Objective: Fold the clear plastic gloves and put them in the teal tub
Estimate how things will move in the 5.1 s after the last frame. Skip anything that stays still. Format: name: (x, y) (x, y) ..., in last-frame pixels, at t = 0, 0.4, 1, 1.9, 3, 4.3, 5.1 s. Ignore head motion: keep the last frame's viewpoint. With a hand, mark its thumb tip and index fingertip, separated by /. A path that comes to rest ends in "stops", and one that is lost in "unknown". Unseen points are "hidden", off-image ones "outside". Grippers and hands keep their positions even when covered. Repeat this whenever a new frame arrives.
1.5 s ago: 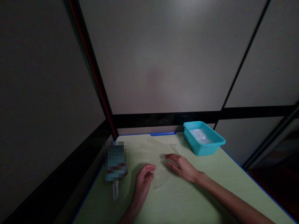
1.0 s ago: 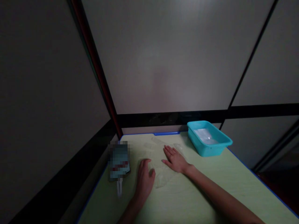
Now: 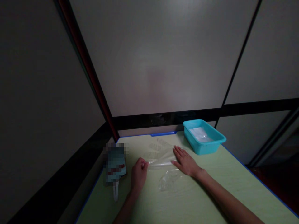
clear plastic glove: (165, 164) (163, 164) (164, 159) (176, 186) (163, 189) (163, 185) (160, 186)
left hand: (148, 163)/(146, 167) (146, 165)/(148, 161) (168, 186)/(171, 173) (151, 158)/(148, 164) (150, 164)/(155, 165) (169, 182)/(165, 163) outside/(172, 188)
right hand: (172, 162)/(173, 150) (175, 163)/(174, 151) (184, 169)/(183, 171) (185, 147)/(186, 150) (184, 156)/(179, 157) (177, 171)/(173, 155) (173, 188)/(167, 168)

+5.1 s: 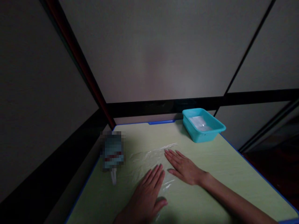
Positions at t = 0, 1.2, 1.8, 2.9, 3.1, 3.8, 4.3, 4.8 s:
clear plastic glove: (156, 171) (155, 168) (154, 164) (155, 162) (157, 163) (163, 171) stops
left hand: (165, 205)/(168, 173) (141, 172)/(146, 165) (164, 202)/(167, 175) (161, 197)/(165, 171) (153, 182)/(152, 162) (162, 156)/(162, 144) (156, 173)/(153, 156) (146, 161)/(151, 154)
right hand: (170, 173)/(164, 155) (157, 169)/(157, 172) (170, 171)/(163, 169) (184, 171)/(175, 160) (188, 170)/(178, 161) outside/(161, 214) (163, 173)/(158, 154) (175, 163)/(170, 159)

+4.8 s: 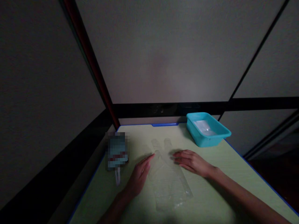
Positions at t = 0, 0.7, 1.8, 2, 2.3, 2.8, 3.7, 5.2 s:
clear plastic glove: (166, 175) (165, 175) (164, 172) (162, 164) (159, 151) (158, 151) (160, 151) (160, 153)
left hand: (150, 163)/(155, 156) (151, 159)/(157, 159) (150, 158)/(156, 159) (150, 157)/(156, 160) (147, 153)/(152, 156) (151, 159)/(141, 146) (151, 159)/(144, 148) (150, 163)/(150, 151)
right hand: (179, 166)/(173, 162) (184, 176)/(178, 176) (181, 168)/(175, 169) (176, 155)/(175, 157) (169, 144)/(172, 148) (170, 148)/(171, 144) (177, 150)/(177, 146) (175, 153)/(171, 150)

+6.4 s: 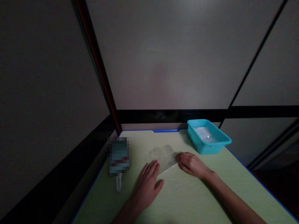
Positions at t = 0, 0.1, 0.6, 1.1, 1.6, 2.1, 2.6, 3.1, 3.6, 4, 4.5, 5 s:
clear plastic glove: (163, 159) (163, 158) (169, 171) (167, 182) (167, 184) (168, 185) (169, 186) (166, 184) (166, 180) (169, 179) (167, 177) (168, 176)
left hand: (161, 181)/(162, 165) (159, 177)/(162, 168) (155, 151)/(153, 156) (158, 158)/(160, 153) (168, 182)/(160, 163) (169, 183)/(160, 164) (176, 180)/(167, 159) (172, 186)/(161, 163) (158, 182)/(156, 163) (155, 177)/(161, 174) (156, 177)/(162, 178) (156, 177)/(160, 178)
right hand: (180, 165)/(176, 164) (181, 162)/(177, 163) (184, 153)/(185, 155) (186, 164)/(183, 165) (167, 173)/(161, 158) stops

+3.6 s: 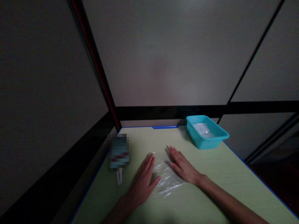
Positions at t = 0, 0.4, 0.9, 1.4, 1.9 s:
clear plastic glove: (165, 174) (168, 173) (167, 171) (168, 170) (163, 161)
left hand: (158, 176)/(156, 158) (155, 171)/(161, 169) (156, 171)/(161, 172) (156, 171)/(160, 172) (149, 165)/(150, 164)
right hand: (171, 165)/(168, 150) (190, 183)/(189, 184) (189, 181)/(182, 179) (180, 171)/(175, 170) (174, 156)/(173, 154)

